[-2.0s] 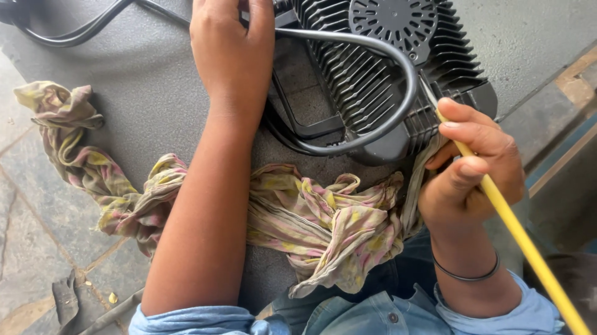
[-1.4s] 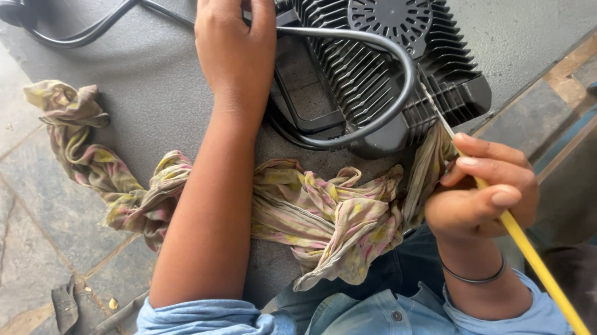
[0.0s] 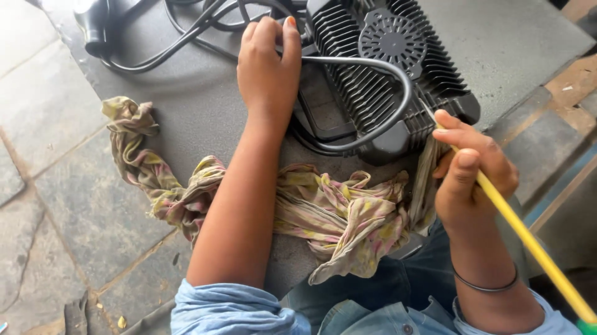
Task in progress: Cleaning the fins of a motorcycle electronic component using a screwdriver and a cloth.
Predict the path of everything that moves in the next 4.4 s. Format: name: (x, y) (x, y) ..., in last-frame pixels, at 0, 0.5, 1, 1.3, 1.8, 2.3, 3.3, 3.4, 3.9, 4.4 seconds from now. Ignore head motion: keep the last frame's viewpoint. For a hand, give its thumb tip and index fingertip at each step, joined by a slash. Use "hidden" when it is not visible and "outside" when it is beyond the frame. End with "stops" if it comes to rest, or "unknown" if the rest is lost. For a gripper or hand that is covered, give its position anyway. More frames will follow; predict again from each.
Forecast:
yellow screwdriver with green handle: (518, 226) (538, 242) (545, 223) (507, 249) (515, 252) (477, 227) (416, 114) (425, 99) (482, 235) (504, 236)
left hand: (290, 24)/(280, 44) (292, 12)/(283, 32) (292, 11)/(285, 33) (293, 28)/(284, 47) (294, 36)/(286, 57) (299, 28)/(289, 45) (281, 12)/(276, 30) (283, 10)/(280, 29) (306, 42)/(296, 54) (486, 157)/(486, 134)
right hand: (465, 155)/(443, 138) (467, 155)/(443, 131) (481, 146)/(452, 131) (474, 178)/(449, 164) (493, 199)/(459, 177) (463, 191)/(452, 185) (434, 126)/(426, 125) (431, 133)/(423, 131) (463, 201)/(448, 198) (477, 192)/(463, 185)

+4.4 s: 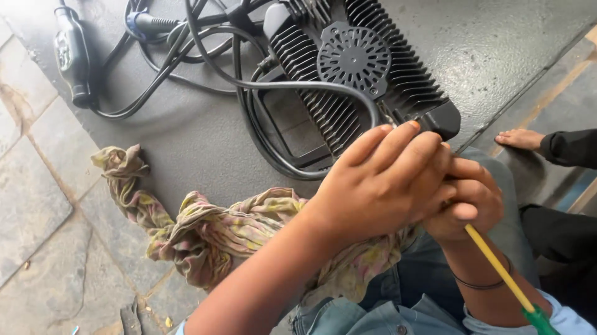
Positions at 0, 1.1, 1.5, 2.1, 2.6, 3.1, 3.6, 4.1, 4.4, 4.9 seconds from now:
yellow screwdriver with green handle: (485, 249) (493, 274) (440, 255) (503, 249) (511, 270) (476, 257) (503, 269) (497, 281) (509, 307) (587, 242)
beige floral cloth: (252, 223) (248, 205) (240, 208) (242, 206) (236, 204) (236, 204) (236, 204) (236, 204) (236, 204) (257, 201)
left hand: (449, 176)/(448, 147) (381, 116)/(395, 103) (388, 122)/(398, 104) (379, 113)/(380, 99) (369, 111)/(370, 96) (344, 111)/(356, 98) (323, 109)/(341, 95) (322, 127)/(344, 108) (349, 133)/(369, 114) (417, 170)/(431, 158)
right hand: (450, 204)/(442, 187) (461, 203)/(420, 174) (409, 178)/(411, 169) (422, 166)/(436, 148) (447, 177)/(462, 152) (369, 151)/(394, 123) (366, 164)/(389, 138) (346, 183)/(371, 163) (412, 226)/(431, 211) (512, 218)/(471, 206)

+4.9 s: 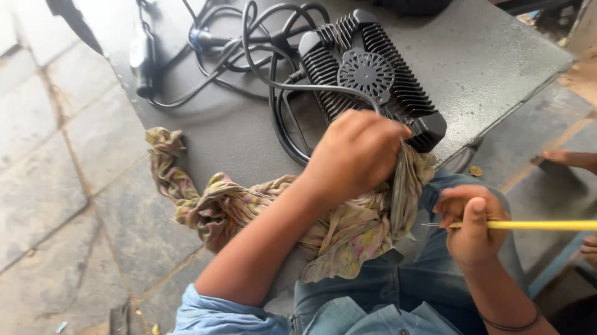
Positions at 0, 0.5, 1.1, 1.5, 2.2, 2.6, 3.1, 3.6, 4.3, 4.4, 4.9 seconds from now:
yellow screwdriver with green handle: (541, 225) (508, 257) (513, 250) (524, 263) (523, 256) (527, 255) (526, 254) (538, 242) (535, 234) stops
beige floral cloth: (266, 200) (271, 203) (321, 231) (327, 205) (299, 190) (272, 191) (284, 198) (275, 209) (271, 208) (271, 207) (269, 216)
left hand: (398, 144)/(407, 133) (404, 198)/(418, 173) (397, 160)/(418, 143) (376, 130)/(377, 107) (327, 97)/(335, 86) (281, 91)/(284, 74) (312, 101)/(307, 75) (428, 216)/(444, 215) (443, 227)/(454, 222) (442, 229)/(448, 220) (424, 207)/(437, 190)
right hand: (480, 205)/(450, 201) (452, 185)/(435, 186) (447, 179)/(439, 177) (455, 181)/(438, 182) (459, 180)/(440, 180) (463, 179)/(443, 179) (460, 178)/(440, 179) (466, 164)/(453, 169) (461, 159)/(447, 168) (461, 158)/(447, 168) (457, 162)/(447, 168)

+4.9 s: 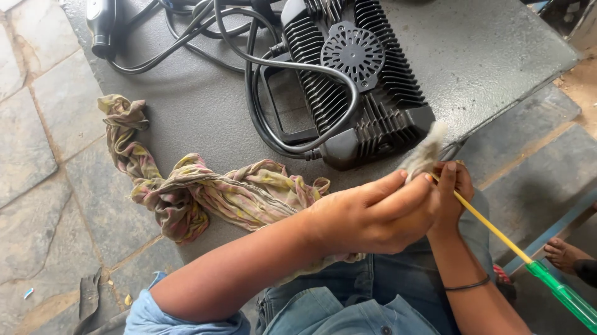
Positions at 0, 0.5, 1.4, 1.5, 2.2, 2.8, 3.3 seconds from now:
yellow screwdriver with green handle: (513, 246) (515, 245) (510, 199) (500, 176) (455, 88) (399, 92) (452, 80)
beige floral cloth: (247, 195) (244, 200) (227, 201) (226, 200) (226, 199) (239, 197) (241, 200)
left hand: (414, 210)/(431, 193) (397, 191)/(396, 177) (404, 189)/(401, 180) (405, 190)/(401, 178) (414, 194)/(410, 165) (418, 211)/(419, 188) (422, 208)/(420, 185)
right hand: (451, 165)/(438, 170) (453, 166)/(437, 171) (499, 147)/(466, 147) (472, 132)/(453, 142) (396, 44)/(398, 93) (378, 71)/(391, 95) (512, 20)/(517, 71)

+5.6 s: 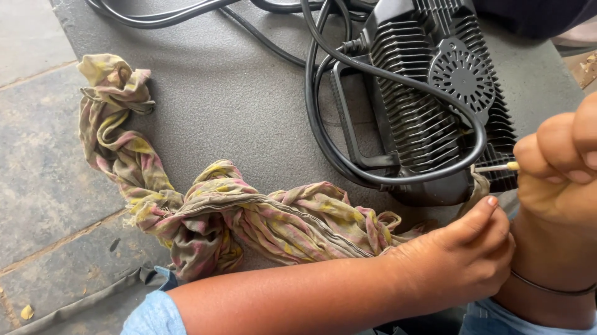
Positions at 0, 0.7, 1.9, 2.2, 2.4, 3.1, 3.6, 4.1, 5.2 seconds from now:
yellow screwdriver with green handle: (522, 166) (531, 169) (556, 173) (562, 184) (561, 185) outside outside outside outside
beige floral cloth: (261, 216) (260, 219) (256, 208) (261, 205) (252, 205) (277, 198) (321, 252) (330, 237) (330, 261)
left hand: (484, 266)/(490, 234) (476, 272)/(475, 239) (457, 264)/(456, 241) (453, 261)/(462, 237) (451, 259)/(455, 240) (452, 262)/(450, 249) (442, 327)/(486, 320) (488, 241)/(461, 227) (479, 268)/(482, 242)
right hand: outside outside outside/(592, 165) outside outside outside/(562, 227) (554, 324)/(524, 284) (566, 313)/(525, 281) (518, 286)/(495, 271)

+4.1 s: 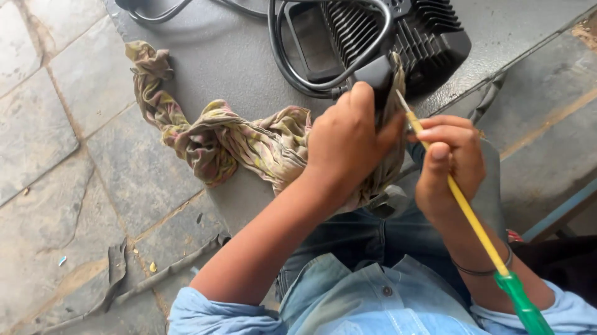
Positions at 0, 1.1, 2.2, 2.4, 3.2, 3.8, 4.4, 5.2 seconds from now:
yellow screwdriver with green handle: (476, 226) (452, 224) (477, 221) (473, 222) (529, 167) (463, 167) (456, 159) (451, 160)
beige floral cloth: (266, 149) (264, 164) (260, 185) (261, 184) (320, 189) (297, 182) (278, 161) (277, 168)
left hand: (397, 113)/(366, 108) (384, 138)/(378, 114) (396, 148)/(385, 127) (395, 149)/(385, 126) (419, 74)/(421, 38) (404, 65)/(400, 51) (400, 67)/(398, 43) (397, 71)/(403, 50)
right hand: (432, 148)/(424, 136) (403, 140)/(401, 136) (425, 129)/(413, 131) (423, 126)/(411, 127) (521, 72)/(497, 78) (475, 112)/(479, 96) (462, 109)/(467, 96) (455, 109)/(464, 99)

